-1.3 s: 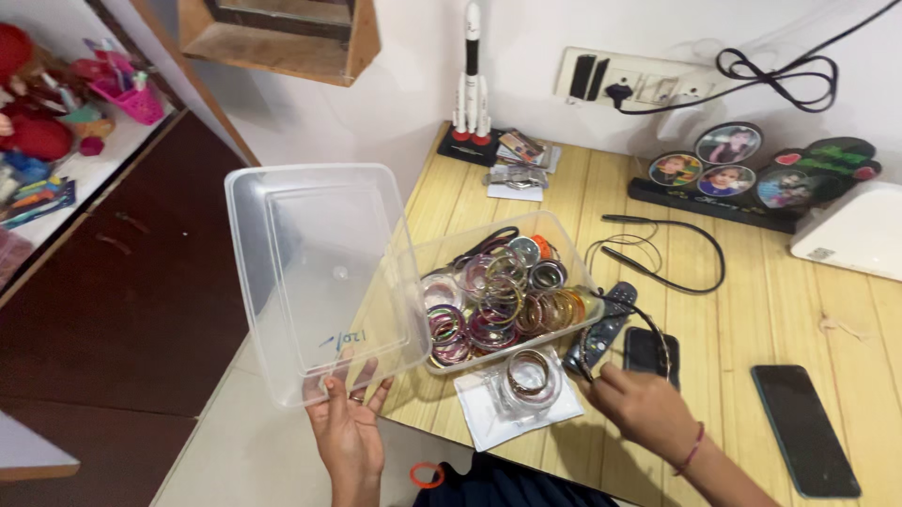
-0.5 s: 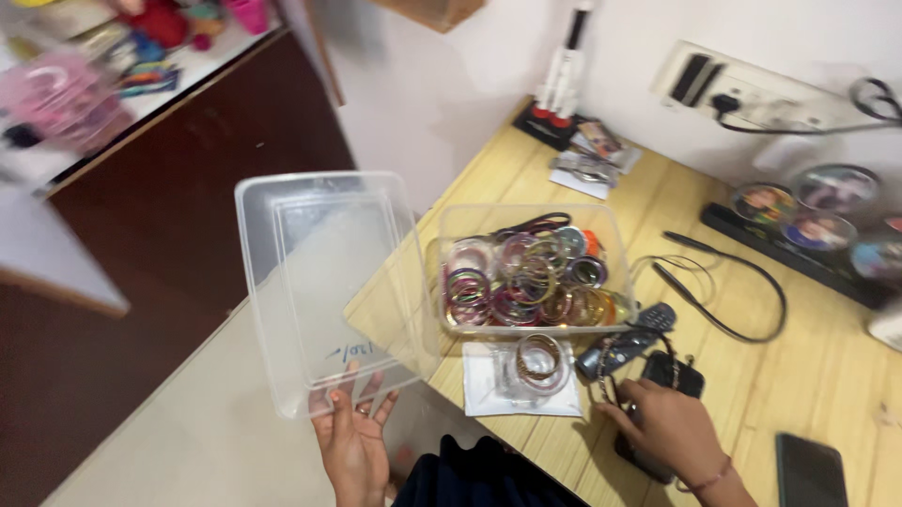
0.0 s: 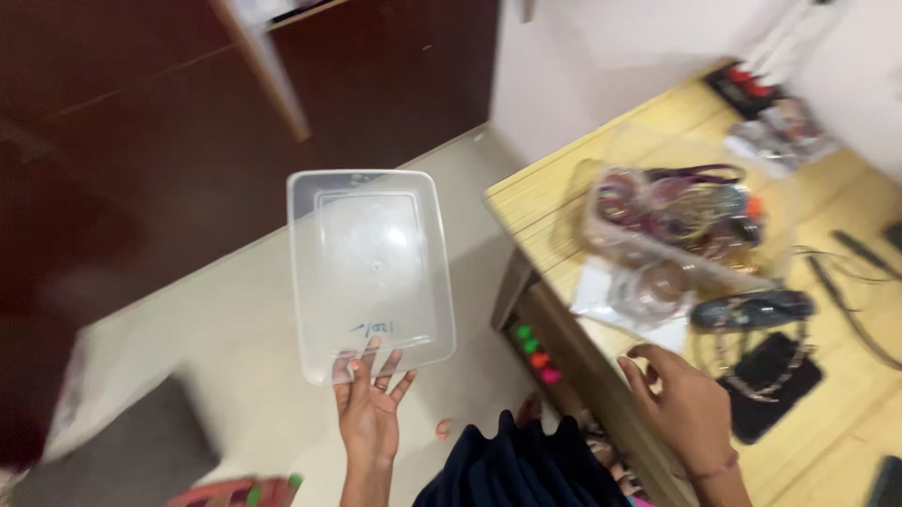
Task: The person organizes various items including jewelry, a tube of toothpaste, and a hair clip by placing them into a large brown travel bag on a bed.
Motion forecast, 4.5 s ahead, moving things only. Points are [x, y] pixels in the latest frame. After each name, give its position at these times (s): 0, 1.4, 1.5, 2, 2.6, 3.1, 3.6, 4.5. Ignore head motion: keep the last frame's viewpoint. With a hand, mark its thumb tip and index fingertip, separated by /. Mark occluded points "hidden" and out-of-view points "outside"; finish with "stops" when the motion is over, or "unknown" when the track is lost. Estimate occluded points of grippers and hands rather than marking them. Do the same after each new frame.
clear plastic lid: [371, 272] outside outside [313, 482] [324, 472] [390, 413] [444, 343] [425, 192]
orange bangle: [444, 428] [444, 428] [444, 428] [444, 428] [437, 429] [492, 392] [574, 340] [610, 242]
left hand: [355, 366]/[355, 352] outside outside outside outside [366, 491]/[369, 477] [411, 449]/[410, 427] [360, 255]/[365, 244]
right hand: [623, 366]/[633, 361] outside outside/[421, 506] [399, 465]/[396, 451] [390, 449]/[393, 443] [469, 441]/[478, 420] [606, 408]/[617, 358] [594, 219]/[624, 202]

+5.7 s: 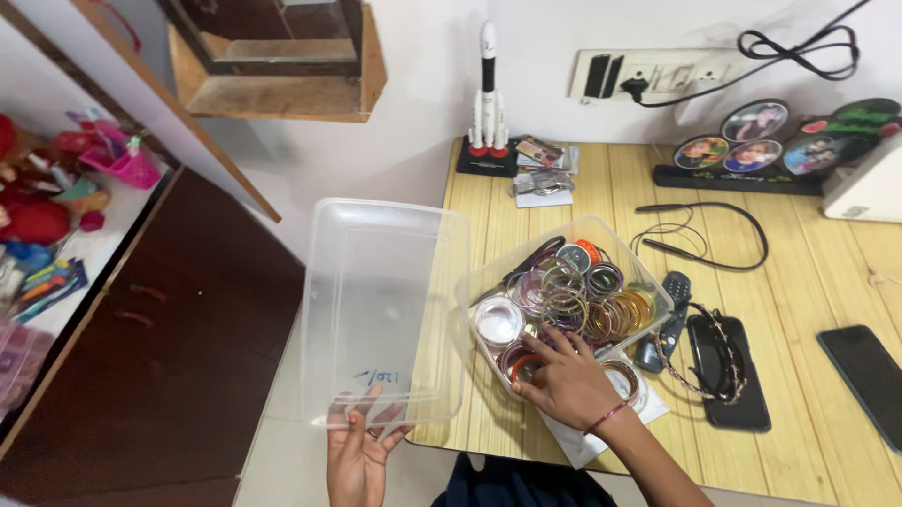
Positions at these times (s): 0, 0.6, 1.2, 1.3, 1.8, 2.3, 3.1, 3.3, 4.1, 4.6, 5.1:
clear plastic lid: [385, 310] [393, 297] [401, 291] [403, 290] [401, 292] [407, 290] [404, 292] [410, 292] [406, 297] [398, 302] [397, 302]
bunch of thin metal bangles: [562, 292] [562, 295] [563, 299] [564, 299] [559, 299] [555, 327] [554, 318] [551, 332] stops
left hand: [353, 413]/[356, 392] [352, 390]/[358, 374] [358, 382]/[365, 364] [360, 383]/[366, 362] [360, 383]/[366, 365] [364, 381]/[370, 363] [363, 383]/[370, 363] [367, 383]/[372, 364] [364, 386]/[370, 368] [356, 394]/[363, 375] [357, 393]/[361, 373]
right hand: [517, 388]/[533, 386] [559, 297]/[547, 275] [557, 320]/[557, 288] [564, 325]/[555, 289] [573, 314]/[565, 288] [566, 350]/[550, 314] [555, 347]/[548, 314] [558, 367]/[553, 327] [553, 349]/[531, 323] [548, 270]/[544, 263] [529, 289]/[533, 274]

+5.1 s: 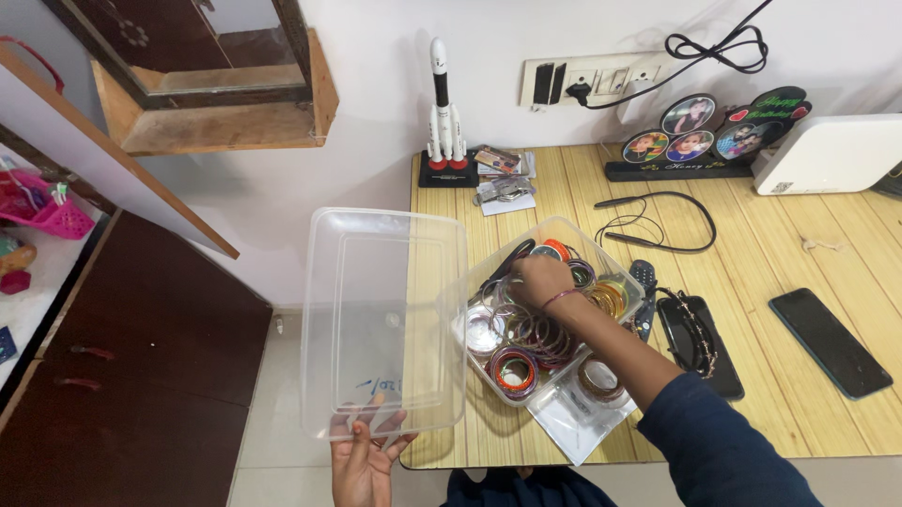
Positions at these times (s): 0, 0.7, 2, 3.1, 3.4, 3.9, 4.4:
clear plastic lid: [385, 321] [385, 322] [386, 322] [406, 317] stops
bunch of thin metal bangles: [534, 330] [534, 330] [534, 330] [576, 310] [542, 324] stops
left hand: [357, 421]/[357, 399] [357, 425]/[356, 403] [359, 425]/[359, 404] [375, 416]/[375, 397] stops
right hand: [511, 290]/[513, 275] [524, 279]/[523, 261] [503, 312]/[499, 304] [606, 293]/[582, 273] [544, 334]/[524, 319] [557, 325]/[557, 320] [541, 309]/[531, 299]

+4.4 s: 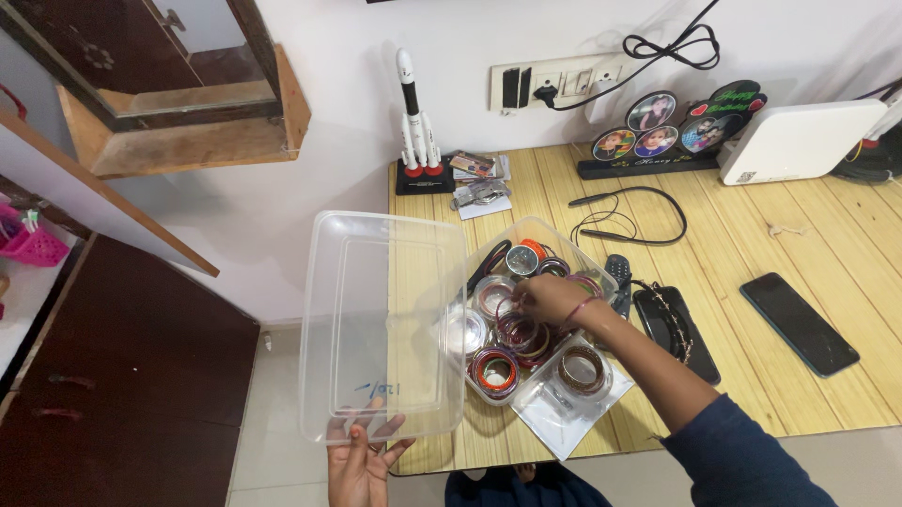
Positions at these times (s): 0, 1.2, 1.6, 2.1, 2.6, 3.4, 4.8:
clear plastic lid: [383, 324] [514, 279] [510, 298] [512, 303] [498, 290] [502, 286] [498, 280]
clear plastic box of bangles: [523, 310] [523, 310] [523, 310] [519, 315] [503, 302] [504, 297] [500, 291]
left hand: [355, 426]/[355, 408] [450, 311]/[441, 304] [449, 310]/[407, 292] [467, 323]/[402, 305] [449, 304]/[394, 285] [456, 310]/[398, 287] [474, 367]/[475, 324]
right hand: [521, 308]/[511, 299] [583, 248]/[591, 222] [582, 269]/[593, 248] [579, 275]/[587, 252] [566, 275]/[583, 251] [567, 276]/[581, 262] [568, 318]/[558, 279]

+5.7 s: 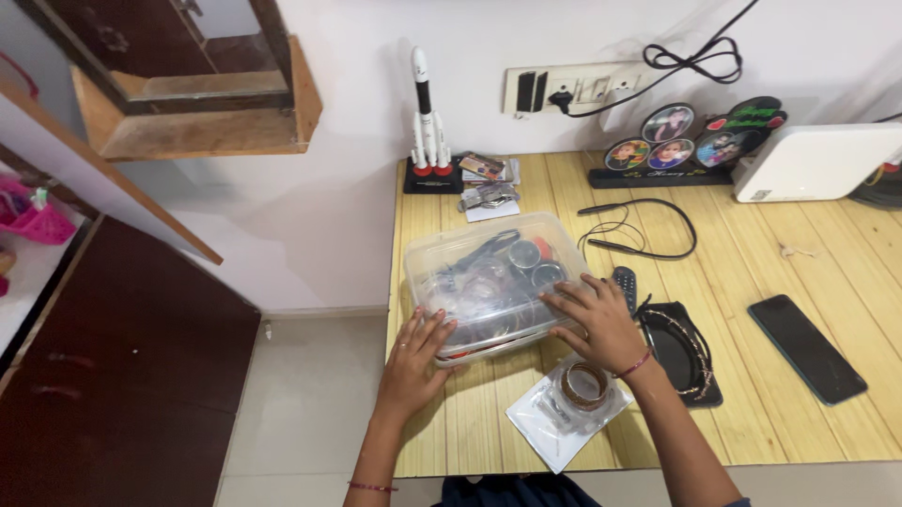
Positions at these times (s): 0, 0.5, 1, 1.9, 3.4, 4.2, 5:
left hand: [455, 368]/[453, 321] [455, 368]/[449, 328] [453, 357]/[435, 317] [431, 358]/[407, 306] [441, 358]/[412, 303] [420, 258]/[412, 249] [414, 258]/[405, 248]
right hand: [552, 331]/[542, 293] [447, 373]/[461, 320] [442, 361]/[463, 317] [422, 359]/[454, 306] [428, 360]/[430, 317] [541, 220]/[548, 220] [542, 248]/[572, 239]

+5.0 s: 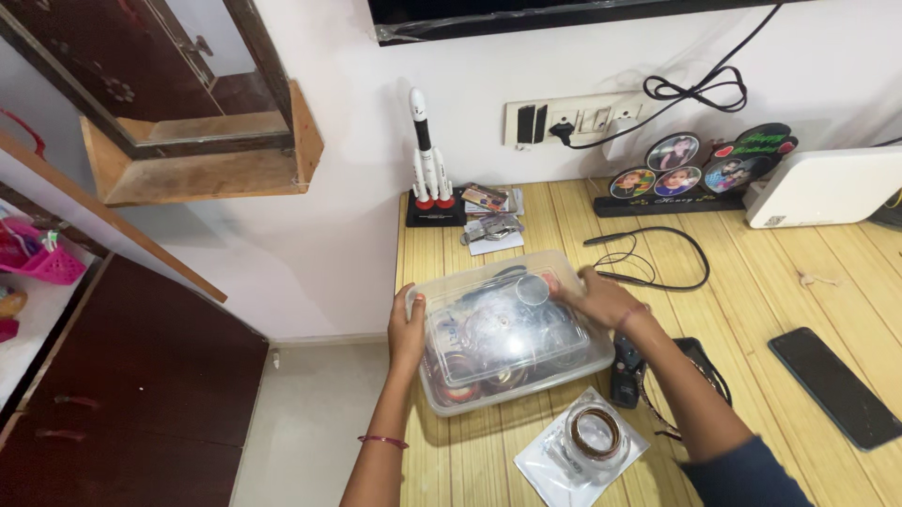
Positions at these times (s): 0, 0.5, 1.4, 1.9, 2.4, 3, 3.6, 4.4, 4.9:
left hand: [420, 297]/[411, 286] [420, 295]/[409, 285] [412, 293]/[416, 290] [421, 342]/[406, 319] [418, 321]/[408, 302] [420, 337]/[406, 324] [446, 366]/[414, 356] [428, 299]/[406, 293] [415, 319]/[399, 319]
right hand: [552, 286]/[583, 274] [570, 323]/[596, 319] [541, 259]/[548, 262] [559, 313]/[585, 293] [564, 294]/[590, 293] [567, 307]/[590, 299] [567, 315]/[590, 300] [545, 267]/[567, 264] [550, 273]/[567, 272]

